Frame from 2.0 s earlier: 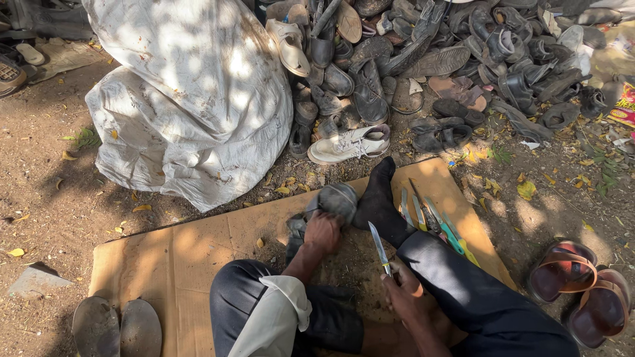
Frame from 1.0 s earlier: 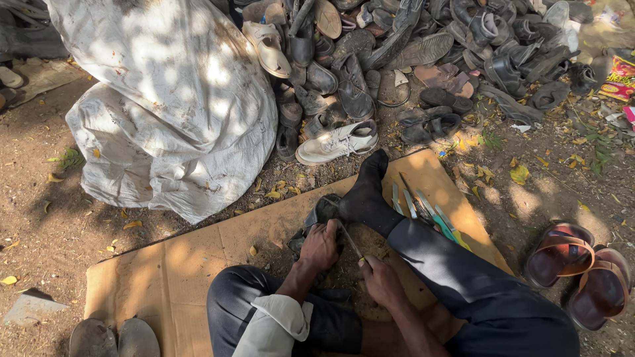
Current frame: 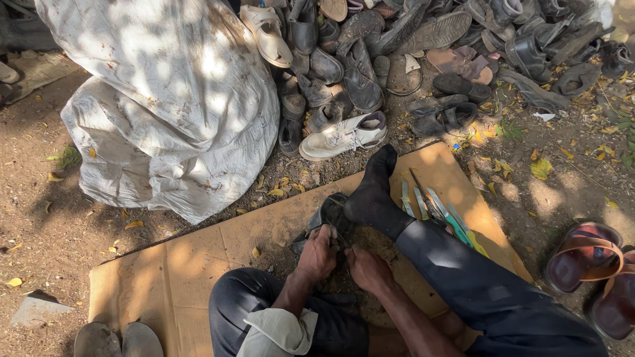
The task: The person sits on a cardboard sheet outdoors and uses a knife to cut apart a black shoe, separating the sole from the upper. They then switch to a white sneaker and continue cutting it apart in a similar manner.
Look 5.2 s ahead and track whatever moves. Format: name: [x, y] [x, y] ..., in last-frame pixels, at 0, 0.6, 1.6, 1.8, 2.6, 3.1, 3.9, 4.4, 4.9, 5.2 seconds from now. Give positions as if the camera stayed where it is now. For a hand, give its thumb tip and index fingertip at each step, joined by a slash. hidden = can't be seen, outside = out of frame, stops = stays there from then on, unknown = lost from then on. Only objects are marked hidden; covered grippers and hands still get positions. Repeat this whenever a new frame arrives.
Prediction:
yellow-handled knife: [343, 243] [370, 251] [348, 254] [356, 267] [355, 270] [349, 279] [357, 290] [355, 303] [351, 298] [343, 291]
black shoe (upper): [324, 225] [328, 228] [330, 244] [332, 246] [329, 247] [328, 248] [335, 245] [334, 246] [334, 243] [333, 241]
left hand: [336, 247]/[334, 236] [336, 269]/[341, 254] [337, 253]/[330, 247] [338, 254]/[335, 247] [338, 256]/[335, 248] [335, 254]/[331, 246] [336, 245]/[333, 244] [337, 241]/[335, 241] [332, 237]/[331, 235] [331, 234]/[331, 235]
right hand: [354, 260]/[360, 265] [373, 259]/[376, 272] [353, 260]/[364, 274] [361, 272]/[367, 286] [360, 276]/[371, 290] [356, 288]/[366, 305] [361, 307]/[369, 323] [361, 318]/[357, 327] [353, 307]/[347, 319] [344, 307]/[339, 319]

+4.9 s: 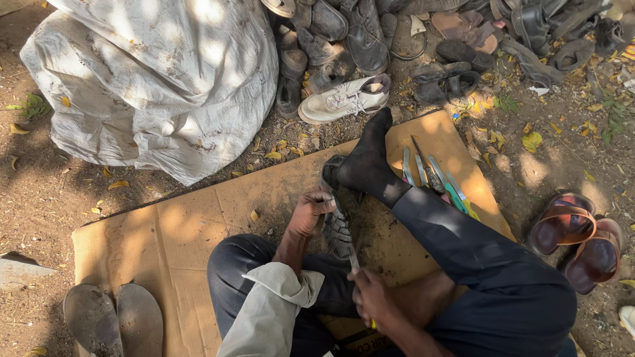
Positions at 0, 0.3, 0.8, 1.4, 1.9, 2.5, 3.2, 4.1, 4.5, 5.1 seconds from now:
yellow-handled knife: [354, 264] [345, 258] [346, 277] [383, 260] [387, 240] [436, 243] [412, 240] [375, 214] [369, 215] [368, 238]
black shoe (upper): [339, 211] [337, 208] [345, 212] [344, 214] [361, 222] [358, 214] [310, 205] [308, 223] stops
left hand: [337, 204]/[336, 203] [336, 202]/[336, 203] [341, 198]/[341, 199] [344, 228]/[334, 222] [351, 245]/[349, 219] [369, 260]/[365, 254] [362, 212]/[357, 203] [355, 212]/[349, 208] [354, 212]/[351, 205] [350, 209]/[346, 206]
right hand: [357, 273]/[349, 284] [346, 272]/[340, 284] [343, 273]/[337, 283] [368, 276]/[371, 273] [375, 256]/[387, 252] [411, 258]/[412, 253] [410, 257]/[404, 249] [387, 220]/[383, 228] [379, 221]/[374, 225] [371, 238]/[368, 244]

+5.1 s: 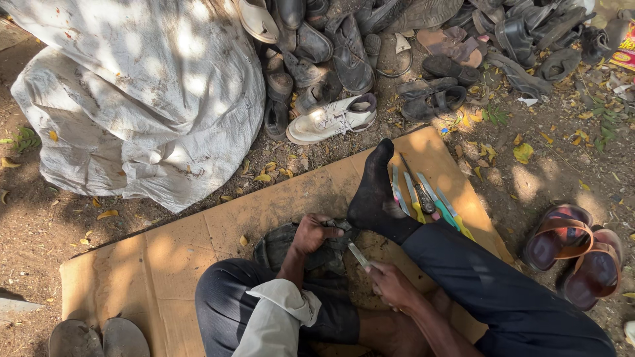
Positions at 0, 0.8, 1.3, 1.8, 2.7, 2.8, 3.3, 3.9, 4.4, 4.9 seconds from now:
yellow-handled knife: [361, 258] [331, 273] [345, 268] [346, 268] [363, 256] [357, 254] [342, 258] [337, 241] [327, 269] [320, 291]
black shoe (upper): [300, 248] [305, 235] [317, 240] [319, 237] [335, 219] [333, 216] [322, 219] [297, 223] [293, 218] [292, 216]
left hand: [341, 230]/[337, 227] [306, 206]/[305, 198] [309, 252]/[297, 239] [310, 248]/[307, 240] [338, 237]/[326, 234] [336, 237]/[326, 236] [314, 228]/[307, 231] [314, 226]/[306, 247] [308, 227]/[301, 248] [290, 221]/[298, 229]
right hand: [365, 257]/[362, 265] [340, 289]/[334, 285] [345, 274]/[343, 264] [344, 271]/[344, 262] [356, 266]/[353, 264] [354, 267]/[351, 262] [345, 277]/[342, 267] [339, 258]/[335, 264] [328, 273]/[322, 271] [333, 309]/[323, 312]

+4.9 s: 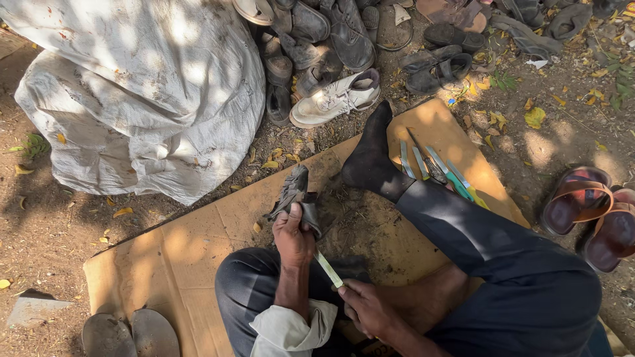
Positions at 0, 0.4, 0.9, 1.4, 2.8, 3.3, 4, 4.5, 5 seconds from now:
yellow-handled knife: [330, 273] [358, 282] [396, 264] [379, 246] [365, 260] [373, 241] [378, 224] [345, 194] [349, 211]
black shoe (upper): [298, 200] [320, 212] [347, 207] [337, 202] [323, 198] [305, 199] [298, 218] stops
left hand: [295, 205]/[304, 213] [317, 254]/[319, 248] [361, 247]/[356, 242] [364, 229]/[355, 237] [343, 216]/[341, 224] [336, 229]/[320, 228] [342, 200]/[337, 206] [339, 202]/[334, 199] [332, 202]/[330, 200]
right hand: [345, 289]/[335, 293] [367, 298]/[367, 303] [402, 288]/[395, 282] [386, 257]/[382, 255] [359, 264]/[362, 256] [370, 262]/[374, 254] [380, 244]/[380, 229] [356, 213]/[350, 198] [360, 232]/[356, 228]

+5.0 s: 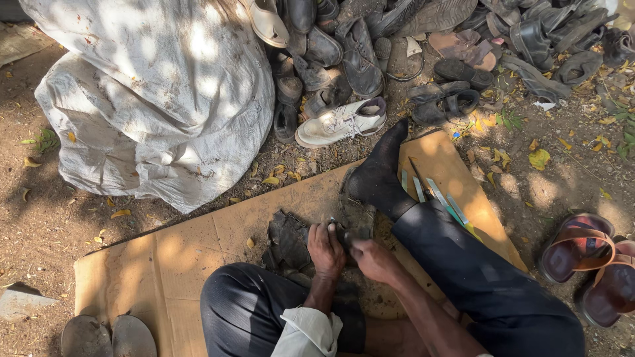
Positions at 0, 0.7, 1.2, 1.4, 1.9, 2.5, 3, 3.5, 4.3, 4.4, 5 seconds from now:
yellow-handled knife: [344, 235] [367, 294] [368, 263] [373, 259] [363, 264] [371, 253] [392, 283] outside [351, 180] [354, 158] [336, 106]
black shoe (upper): [295, 240] [289, 249] [309, 238] [312, 241] [308, 246] hidden hidden hidden hidden hidden hidden
dark shoe sole: [357, 218] [357, 218] [357, 218] [357, 218] [357, 218] [360, 237] [368, 266] outside hidden hidden hidden
white lace-up sneaker: [340, 124] [340, 124] [340, 124] [340, 124] [340, 124] [340, 124] [340, 124] [340, 124] [340, 124] [340, 124] [332, 137]
left hand: [328, 225]/[326, 223] [303, 248]/[308, 244] [299, 226]/[289, 223] [297, 228]/[291, 227] [299, 210]/[287, 218] [223, 268]/[214, 258] [293, 224]/[289, 216] [296, 222]/[288, 217] [319, 226]/[317, 223] [323, 223]/[321, 219] [320, 210]/[319, 212]
right hand: [354, 257]/[349, 253] [371, 296]/[362, 274] [374, 285]/[373, 260] [376, 280]/[377, 255] [368, 280]/[368, 258] [355, 264]/[370, 266] [371, 291]/[381, 287] outside [349, 195]/[361, 196] [349, 169]/[358, 168] [344, 138]/[350, 126]

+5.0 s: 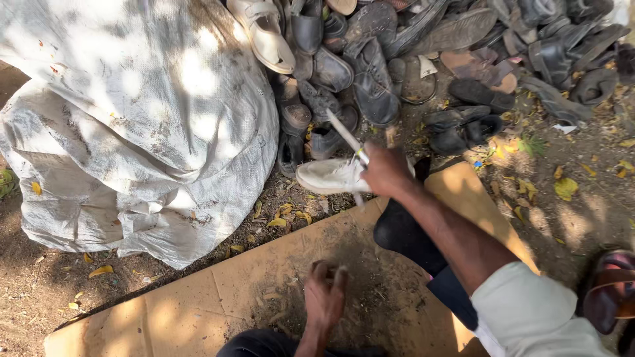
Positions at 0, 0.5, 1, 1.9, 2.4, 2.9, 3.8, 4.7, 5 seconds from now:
yellow-handled knife: [352, 142] [410, 338] outside [365, 308] outside [363, 313] [365, 320] [359, 343] outside
white lace-up sneaker: [347, 176] [323, 249] [346, 266] [361, 255] [364, 263] [361, 264] [363, 266] [370, 275] [385, 280]
left hand: [339, 268]/[336, 267] [327, 286]/[306, 252] [360, 324]/[343, 303] [347, 313]/[342, 298] [354, 315]/[353, 304] [349, 315]/[346, 311] [357, 336]/[354, 326] [368, 337]/[363, 328] [391, 332]/[392, 325]
right hand: [363, 179]/[369, 164] [404, 356]/[399, 355] outside [375, 322]/[380, 316] outside [375, 330]/[381, 328] [375, 342]/[377, 334] outside outside

